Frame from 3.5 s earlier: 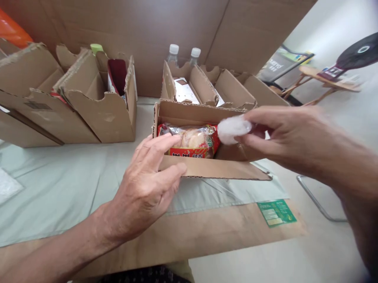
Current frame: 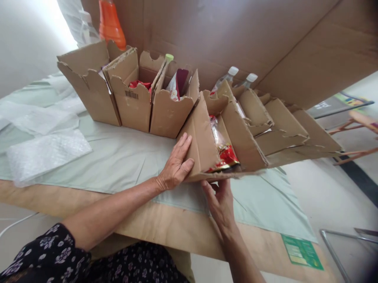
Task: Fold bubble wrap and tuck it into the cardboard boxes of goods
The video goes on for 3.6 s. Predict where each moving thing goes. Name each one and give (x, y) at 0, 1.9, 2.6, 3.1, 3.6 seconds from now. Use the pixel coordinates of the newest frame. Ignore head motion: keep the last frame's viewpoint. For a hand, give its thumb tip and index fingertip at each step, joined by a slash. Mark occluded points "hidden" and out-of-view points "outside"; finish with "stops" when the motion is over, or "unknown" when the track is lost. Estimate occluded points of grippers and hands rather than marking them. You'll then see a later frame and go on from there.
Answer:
cardboard box with rice cracker packet: (219, 140) (207, 106) stops
cardboard box with white and maroon pouch: (172, 102) (216, 222) (207, 183) (206, 169) (205, 157)
left hand: (193, 160)/(193, 136) (149, 213)/(140, 175) (160, 137)/(163, 132) unknown
right hand: (202, 179)/(209, 171) outside/(350, 272) (242, 223)/(236, 209) unknown

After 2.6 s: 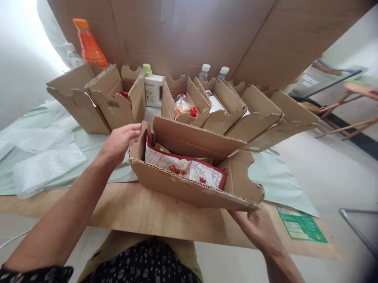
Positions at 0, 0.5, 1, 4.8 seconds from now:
cardboard box with white and maroon pouch: (189, 169) (187, 156) (185, 146) (210, 147)

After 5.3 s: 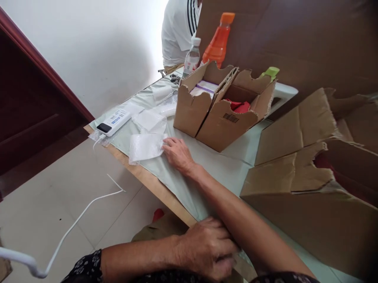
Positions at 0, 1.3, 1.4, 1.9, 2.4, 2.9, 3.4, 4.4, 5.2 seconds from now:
cardboard box with white and maroon pouch: (316, 204) (347, 212) (360, 211) outside stops
bubble wrap sheet: (146, 147) outside outside outside outside outside (256, 257) (266, 267) (237, 244)
left hand: (231, 261)/(233, 257) (315, 221)/(299, 194) (313, 215)/(299, 191) (262, 216)/(247, 187) (286, 242)/(297, 248) (253, 258)/(255, 255) (239, 243)/(245, 217) (231, 238)/(223, 240) (227, 200)/(234, 188)
right hand: (168, 151)/(161, 151) outside outside outside/(366, 277) outside outside outside/(303, 264) outside outside/(273, 277)

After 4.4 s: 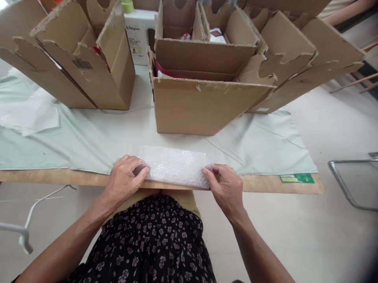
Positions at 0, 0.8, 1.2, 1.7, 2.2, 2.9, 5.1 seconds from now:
bubble wrap sheet: (175, 167) (152, 167) (150, 166) (143, 158) (146, 159) (142, 163) hidden
left hand: (146, 166)/(145, 172) (134, 143)/(138, 130) (135, 203)/(149, 187) (134, 180)/(130, 159) (137, 182)/(140, 172) (140, 168)/(140, 152) (180, 87)/(179, 87)
right hand: (204, 169)/(205, 172) (172, 196)/(175, 170) (165, 190)/(161, 179) (165, 191)/(155, 176) (155, 173)/(147, 172) (154, 166)/(148, 160) unknown

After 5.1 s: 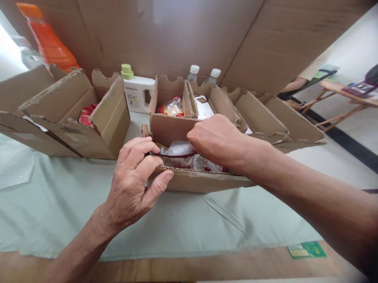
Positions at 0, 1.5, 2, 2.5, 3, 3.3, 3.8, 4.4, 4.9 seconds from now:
cardboard box with white and maroon pouch: (195, 161) (160, 169) (130, 199) (109, 220) (73, 183) (76, 180) (117, 154) (123, 112) (123, 112)
bubble wrap sheet: hidden hidden hidden (114, 187) (85, 172) (90, 172) (114, 151) (121, 108) (121, 108)
cardboard box with red snack bag: (86, 116) (86, 116) (86, 116) (86, 116) (86, 116) (86, 116) (86, 116) (86, 116) (74, 118)
left hand: (166, 168)/(165, 169) (73, 202)/(136, 157) unknown

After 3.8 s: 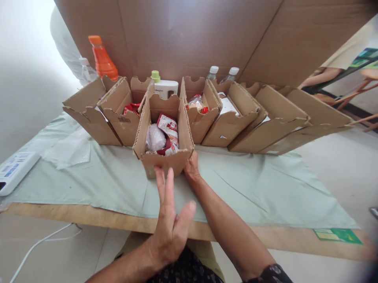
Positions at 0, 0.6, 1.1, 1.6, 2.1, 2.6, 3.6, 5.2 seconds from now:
cardboard box with white and maroon pouch: (164, 135) (162, 108) stops
bubble wrap sheet: (155, 138) (157, 106) (157, 106) (157, 106) hidden hidden hidden hidden
cardboard box with red snack bag: (127, 110) (127, 110) (122, 113) (172, 209) (217, 178) (206, 143) (211, 146) (211, 146)
bubble wrap sheet: (68, 149) (68, 149) (68, 149) (68, 149) (68, 149) (68, 149) (69, 149) (172, 190)
left hand: (186, 200)/(168, 170) (170, 154)/(174, 147) (125, 180)/(123, 165) (120, 208)/(121, 188) (166, 194)/(165, 186) (171, 185)/(166, 166) (74, 156)/(76, 153) (150, 179)/(154, 172)
right hand: (184, 141)/(175, 140) (183, 143)/(178, 145) (131, 125)/(132, 129) (237, 196)/(229, 187) (230, 198)/(230, 188) (218, 181)/(221, 170) (219, 193)/(219, 180) unknown

